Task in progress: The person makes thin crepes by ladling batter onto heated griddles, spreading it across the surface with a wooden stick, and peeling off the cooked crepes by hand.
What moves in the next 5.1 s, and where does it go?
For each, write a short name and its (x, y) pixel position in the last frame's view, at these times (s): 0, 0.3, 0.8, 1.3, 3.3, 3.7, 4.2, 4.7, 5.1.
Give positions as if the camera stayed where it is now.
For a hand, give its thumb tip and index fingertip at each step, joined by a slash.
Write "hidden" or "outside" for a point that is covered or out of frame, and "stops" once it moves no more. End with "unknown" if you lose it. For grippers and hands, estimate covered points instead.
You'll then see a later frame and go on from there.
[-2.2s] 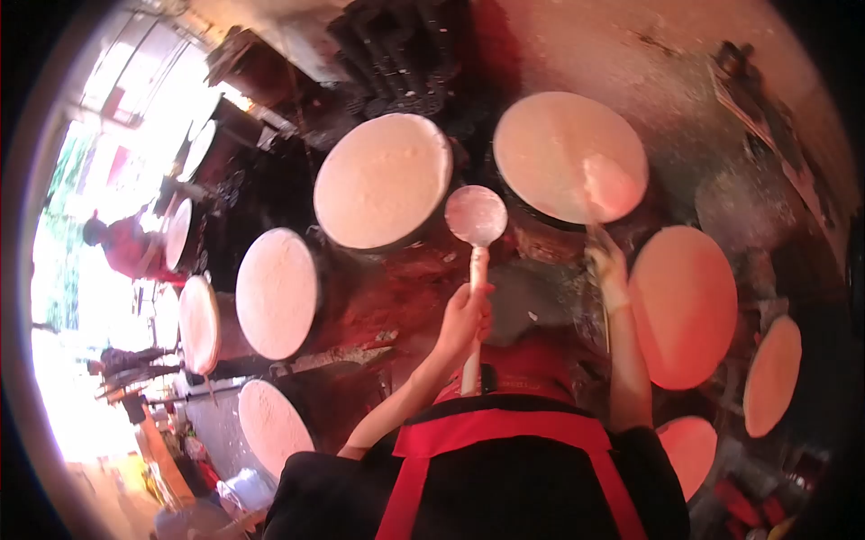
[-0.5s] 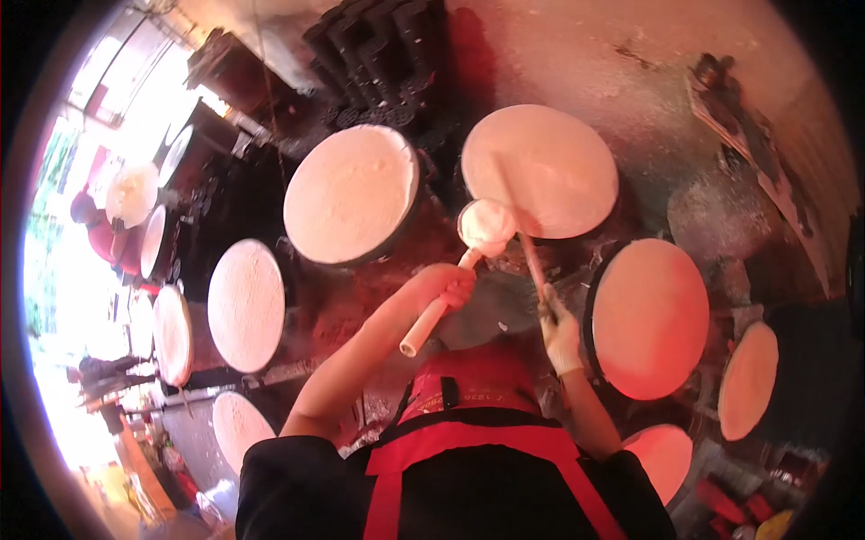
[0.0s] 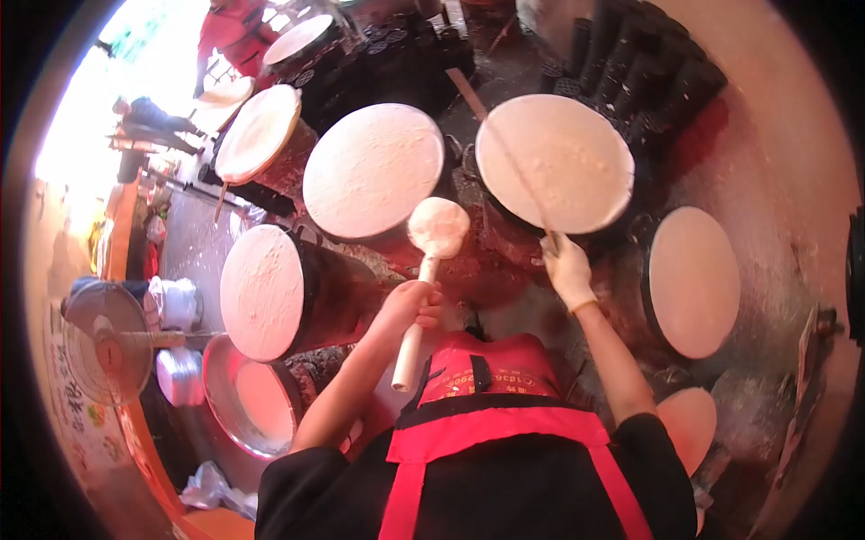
metal ladle with pale handle: (426, 277) (334, 248) (326, 224) (225, 293) (603, 162) (622, 128) (521, 103) (433, 202) (432, 214)
long flat wooden stick: (524, 186) (455, 173) (526, 32) (283, 22) (653, 239) (631, 226) (615, 215) (576, 175) (563, 168)
thin round crepe: (554, 163) (550, 158) (562, 121) (341, 88) (262, 132) stops
left hand: (434, 281)/(436, 283) (339, 249)/(343, 248) (323, 228)/(336, 220) (226, 294)/(232, 289) (603, 169)/(597, 158) (627, 134)/(620, 133) (525, 107)/(529, 128) (436, 221)/(438, 234) (452, 243)/(455, 248)
right hand: (544, 240)/(550, 236) (481, 191)/(491, 161) (549, 97)/(547, 101) (301, 62)/(278, 56) (656, 278)/(661, 252) (625, 255)/(636, 238) (609, 222)/(615, 212) (575, 182)/(578, 177) (562, 184)/(565, 172)

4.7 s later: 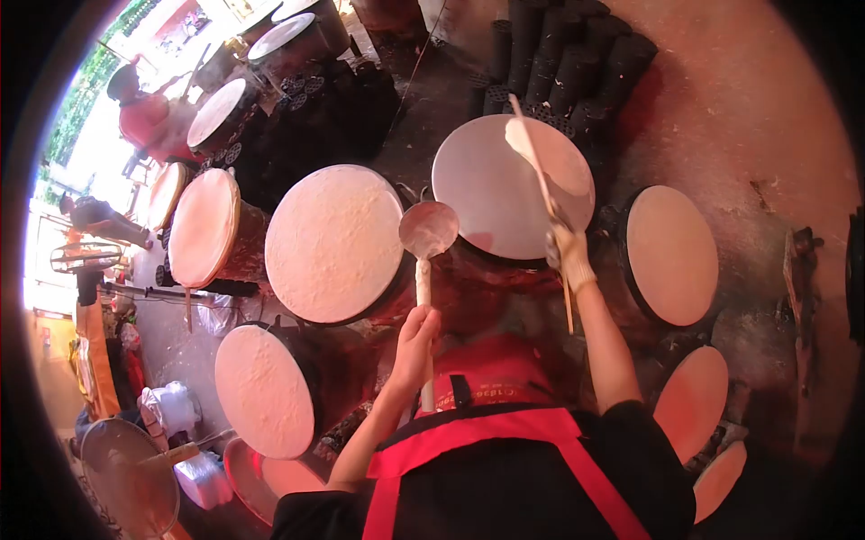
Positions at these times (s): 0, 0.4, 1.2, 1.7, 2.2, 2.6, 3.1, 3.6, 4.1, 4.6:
metal ladle with pale handle: (424, 286) (424, 296) (485, 327) (506, 332) (489, 323) (410, 342) (344, 397) (380, 393) (454, 375) (498, 362)
long flat wooden stick: (550, 205) (534, 200) (583, 201) (581, 187) (600, 217) (569, 310) (445, 269) (471, 286) (544, 290) (598, 252)
left hand: (434, 306)/(440, 318) (454, 320)/(459, 324) (490, 331)/(508, 334) (531, 333)/(529, 332) (496, 332)/(503, 341) (418, 356)/(429, 365) (354, 411)/(370, 419) (385, 404)/(401, 414) (462, 385)/(477, 394) (514, 374)/(525, 381)
right hand: (552, 214)/(552, 206) (538, 217)/(536, 202) (601, 213)/(589, 199) (599, 198)/(584, 187) (609, 239)/(599, 229) (583, 347)/(572, 340) (442, 275)/(445, 265) (481, 300)/(483, 284) (555, 310)/(550, 303) (610, 269)/(602, 260)

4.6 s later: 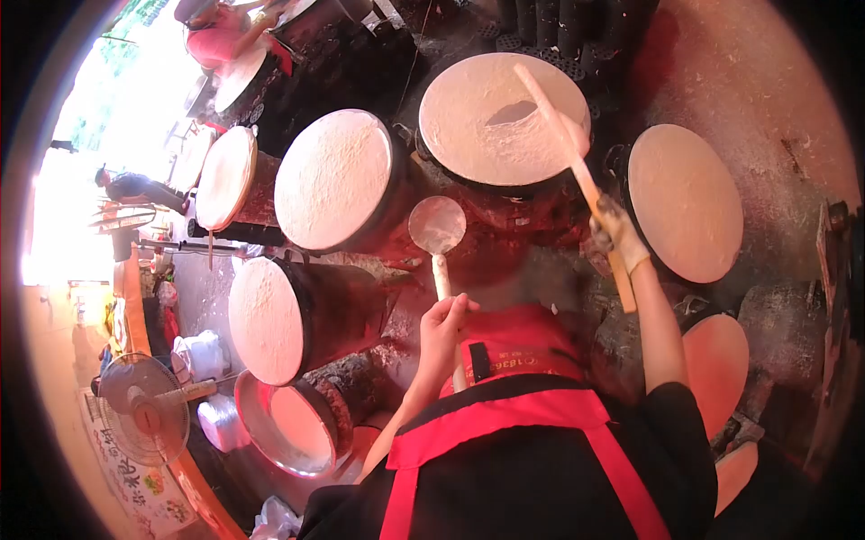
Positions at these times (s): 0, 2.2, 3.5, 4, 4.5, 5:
metal ladle with pale handle: (442, 277) (411, 209) (529, 391) (617, 440) (638, 416) (591, 475)
long flat wooden stick: (584, 178) (489, 232) (503, 403) (601, 447) (623, 417) (575, 486)
thin round crepe: (632, 498) (632, 498) (632, 498) outside outside (733, 516)
left hand: (459, 291)/(473, 303) (417, 200)/(419, 208) (524, 393)/(521, 398) (618, 439)/(617, 444) (639, 418)/(635, 419) (590, 473)/(595, 475)
right hand: (597, 197)/(591, 189) (511, 241)/(511, 224) (519, 446)/(528, 443) (627, 514)/(640, 525) outside outside

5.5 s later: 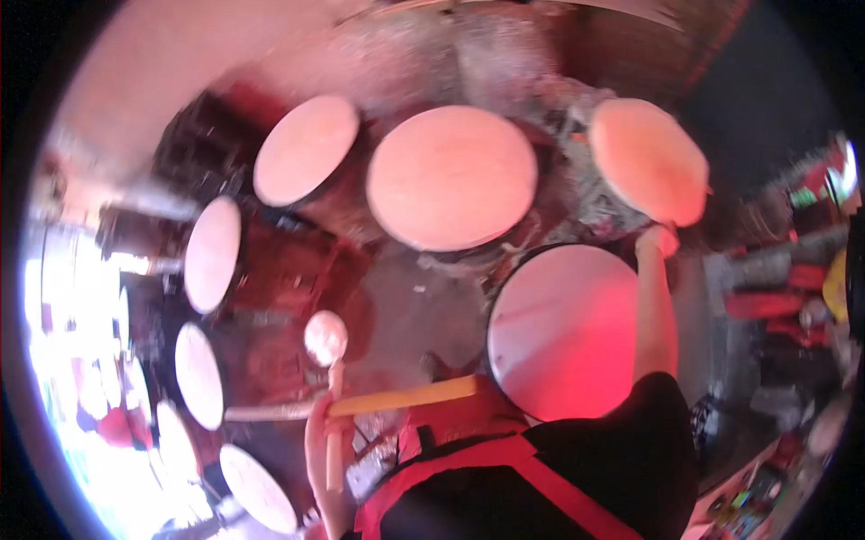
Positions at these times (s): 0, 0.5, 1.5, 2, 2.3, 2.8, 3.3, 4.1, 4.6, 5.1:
metal ladle with pale handle: (335, 383) (286, 368) (366, 410) (360, 503) outside outside (368, 529) outside outside outside
long flat wooden stick: (346, 406) (287, 387) (380, 432) (373, 511) outside outside outside outside outside outside
thin round crepe: (647, 159) (581, 162) hidden hidden hidden hidden hidden hidden hidden hidden
thin round crepe: (451, 178) (449, 179) (650, 160) stops
left hand: (322, 391)/(343, 382) (284, 369)/(294, 368) (353, 417)/(369, 404) (356, 502)/(365, 499) outside outside (369, 530)/(369, 528) outside outside outside
right hand: (665, 210)/(663, 213) (404, 236)/(397, 214) (691, 201)/(683, 197) (361, 425)/(354, 423) outside outside outside outside outside outside

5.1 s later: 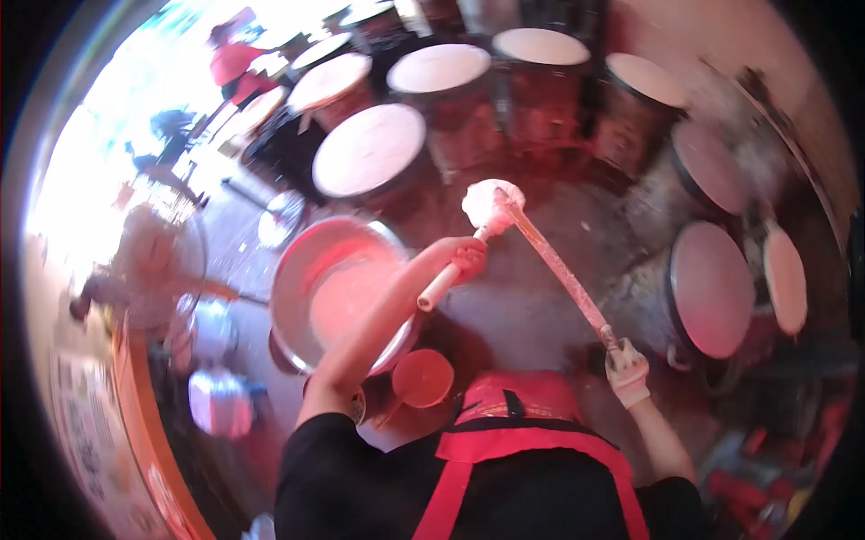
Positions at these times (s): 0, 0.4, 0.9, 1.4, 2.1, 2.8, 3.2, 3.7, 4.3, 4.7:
metal ladle with pale handle: (472, 243) (711, 215) (773, 297) (763, 290) (734, 200) (640, 215) (649, 248) (645, 274) (629, 278) (637, 262)
long flat wooden stick: (573, 286) (752, 350) (779, 350) (713, 367) (717, 288) (727, 325) (732, 297) (735, 309) (744, 335) (720, 349)
left hand: (484, 243)/(474, 246) (716, 216)/(716, 221) (772, 299)/(776, 289) (768, 294)/(764, 291) (738, 203)/(738, 209) (648, 223)/(647, 234) (656, 256)/(656, 266) (653, 276)/(652, 288) (635, 281)/(632, 297) (643, 272)/(642, 277)
right hand: (618, 352)/(613, 329) (718, 411)/(740, 395) (763, 385)/(776, 369) (687, 379)/(704, 378) (708, 292)/(710, 296) (723, 321)/(726, 324) (729, 305)/(732, 303) (734, 319)/(735, 312) (745, 339)/(745, 327) (720, 369)/(719, 360)

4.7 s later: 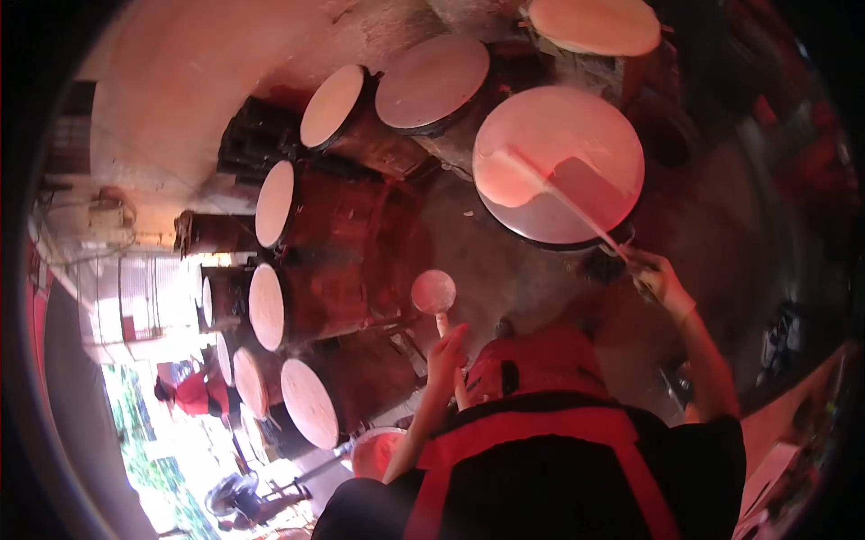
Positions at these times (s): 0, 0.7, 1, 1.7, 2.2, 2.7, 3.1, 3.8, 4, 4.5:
metal ladle with pale handle: (445, 331) (370, 326) (356, 344) (382, 337) (440, 331) (468, 325) (454, 312) (466, 276) (500, 241) (444, 267)
long flat wooden stick: (608, 240) (476, 239) (458, 227) (526, 269) (578, 257) (603, 242) (575, 259) (580, 260) (600, 272) (580, 260)
left hand: (458, 329)/(465, 324) (377, 329)/(388, 332) (358, 346)/(372, 355) (382, 338)/(397, 349) (445, 336)/(461, 339) (470, 329)/(485, 322) (450, 318)/(462, 324) (472, 277)/(473, 284) (510, 236)/(506, 240) (453, 258)/(450, 264)
right hand: (630, 257)/(622, 243) (466, 259)/(481, 244) (453, 230)/(465, 219) (524, 284)/(528, 275) (582, 284)/(584, 268) (603, 251)/(604, 234) (576, 269)/(580, 254) (589, 302)/(593, 283) (594, 300)/(602, 285) (577, 277)/(585, 263)

